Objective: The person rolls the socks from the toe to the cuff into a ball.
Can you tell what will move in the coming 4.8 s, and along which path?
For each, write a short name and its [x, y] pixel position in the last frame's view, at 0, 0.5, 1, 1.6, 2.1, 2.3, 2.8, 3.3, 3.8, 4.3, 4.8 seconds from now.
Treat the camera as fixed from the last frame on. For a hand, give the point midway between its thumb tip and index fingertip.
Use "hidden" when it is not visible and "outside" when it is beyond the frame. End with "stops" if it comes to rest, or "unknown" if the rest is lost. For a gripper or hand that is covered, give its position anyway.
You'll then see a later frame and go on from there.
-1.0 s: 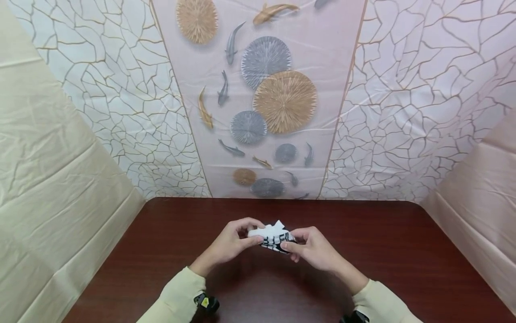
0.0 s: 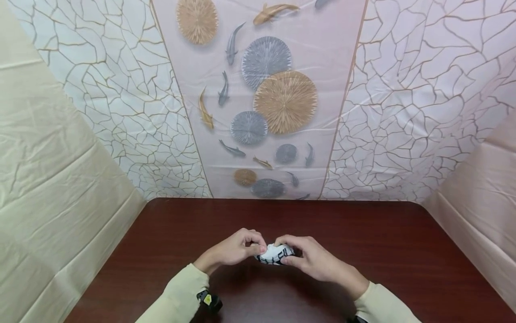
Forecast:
left hand: [271, 251] [264, 253] [260, 252] [265, 252] [261, 248] [260, 251] [260, 255] [274, 260] [264, 249] [273, 247] [274, 243]
right hand: [282, 253] [285, 250] [285, 256] [288, 251] [287, 252] [286, 256] [286, 261] [288, 263] [299, 251] [284, 254] [292, 253]

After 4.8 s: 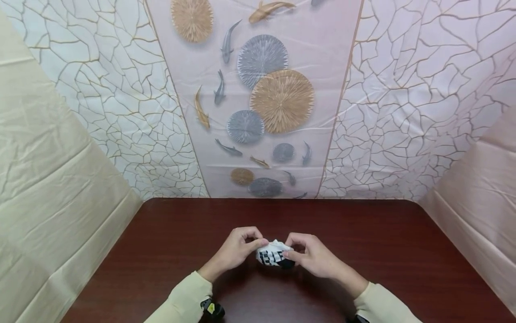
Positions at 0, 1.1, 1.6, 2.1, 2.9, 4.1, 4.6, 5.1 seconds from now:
left hand: [271, 243] [279, 242] [283, 251] [281, 245] [281, 238] [278, 240] [286, 237] [282, 230]

